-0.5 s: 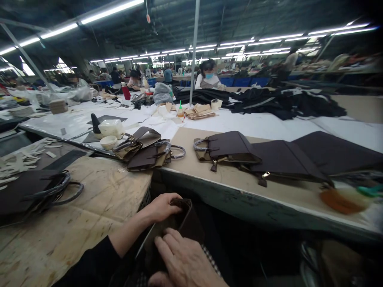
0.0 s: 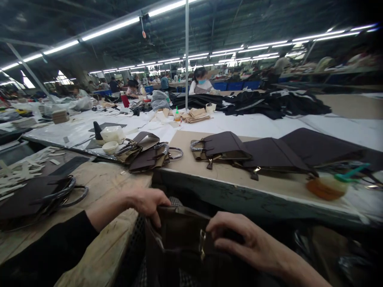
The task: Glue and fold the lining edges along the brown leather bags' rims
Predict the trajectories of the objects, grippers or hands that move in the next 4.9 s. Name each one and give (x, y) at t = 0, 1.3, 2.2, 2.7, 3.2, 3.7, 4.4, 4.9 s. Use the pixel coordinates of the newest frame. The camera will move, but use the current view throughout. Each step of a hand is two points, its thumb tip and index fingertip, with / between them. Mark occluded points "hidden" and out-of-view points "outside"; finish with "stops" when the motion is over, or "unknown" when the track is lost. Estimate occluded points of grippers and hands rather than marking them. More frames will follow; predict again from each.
brown leather bag with olive lining: (183, 247) (213, 235) (210, 236) (212, 236) (208, 233) (209, 236) (201, 226) (206, 233)
left hand: (159, 229)/(167, 221) (206, 225)/(204, 224) (201, 213)/(194, 213) (203, 211)/(196, 211) (204, 211)/(196, 210) (204, 210)/(197, 211) (185, 213)/(186, 206) (194, 216)/(193, 217)
right hand: (216, 242)/(209, 236) (241, 241)/(237, 235) (231, 231)/(240, 238) (230, 228)/(226, 225) (230, 227)/(226, 227) (230, 230)/(221, 229) (212, 215)/(209, 222) (210, 224)/(202, 219)

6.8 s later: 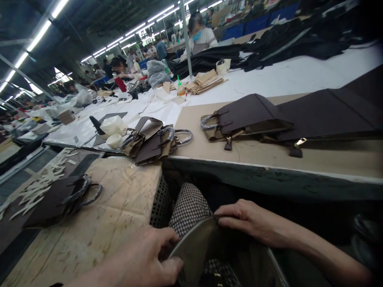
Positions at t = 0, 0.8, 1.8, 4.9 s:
brown leather bag with olive lining: (224, 255) (196, 286) outside (212, 260)
left hand: (178, 259)/(183, 259) (165, 281)/(167, 268) outside (167, 273)/(162, 271)
right hand: (220, 221)/(221, 231) (181, 260)/(182, 262) (182, 276)/(174, 261) unknown

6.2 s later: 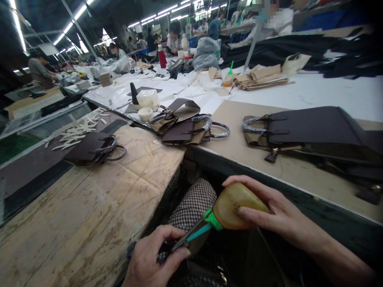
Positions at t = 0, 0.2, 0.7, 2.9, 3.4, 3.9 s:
brown leather bag with olive lining: (221, 257) (222, 257) (226, 256) (233, 255) (229, 254) (221, 260)
amber glue bottle with green nozzle: (238, 207) (234, 206) (226, 201) hidden hidden outside
left hand: (183, 249)/(181, 236) (186, 252)/(186, 240) (183, 246)/(193, 240) (194, 247)/(193, 230) (193, 237)/(191, 248) (187, 227)/(190, 235)
right hand: (238, 209)/(226, 186) (236, 208)/(224, 185) (224, 195)/(214, 182) unknown

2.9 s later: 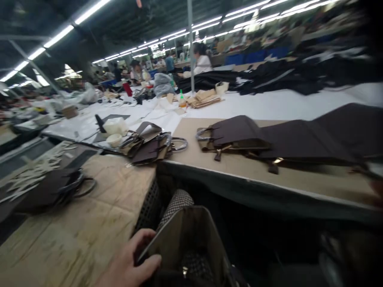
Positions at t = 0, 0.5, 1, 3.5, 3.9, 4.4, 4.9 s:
brown leather bag with olive lining: (189, 247) (182, 247) (181, 257) (180, 241) (179, 251) (163, 239) (184, 250)
left hand: (155, 254)/(157, 239) (152, 245)/(154, 257) (151, 238)/(157, 247) (157, 253)/(160, 235) (167, 221)/(171, 218) (162, 223)/(166, 218) (166, 234)/(173, 226)

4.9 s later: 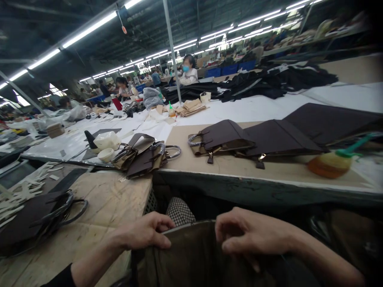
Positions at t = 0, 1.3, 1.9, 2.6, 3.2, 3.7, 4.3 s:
left hand: (171, 245)/(177, 235) (175, 240)/(180, 236) (172, 239)/(174, 239) (183, 224)/(183, 230) (180, 227)/(179, 230) (181, 223)/(177, 229) (177, 243)/(177, 228)
right hand: (222, 242)/(222, 244) (192, 226)/(191, 226) (193, 233)/(192, 232) (195, 229)/(195, 230) (196, 233)/(194, 234) (200, 241)/(198, 237) (194, 236)/(189, 225)

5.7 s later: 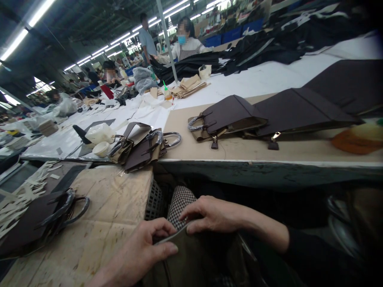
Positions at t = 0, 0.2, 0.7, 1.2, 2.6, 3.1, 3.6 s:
brown leather bag with olive lining: (200, 259) (201, 259) (203, 262) (209, 256) (214, 249) (212, 246) (206, 242)
left hand: (177, 248)/(178, 243) (174, 239)/(175, 234) (175, 236)/(171, 247) (189, 231)/(180, 240) (182, 229)/(192, 225) (195, 231)/(204, 219) (210, 220)/(213, 212)
right hand: (190, 234)/(183, 224) (191, 231)/(195, 236) (194, 234)/(195, 240) (209, 230)/(188, 224) (293, 260)/(252, 212) (237, 231)/(225, 222) (219, 222)/(216, 221)

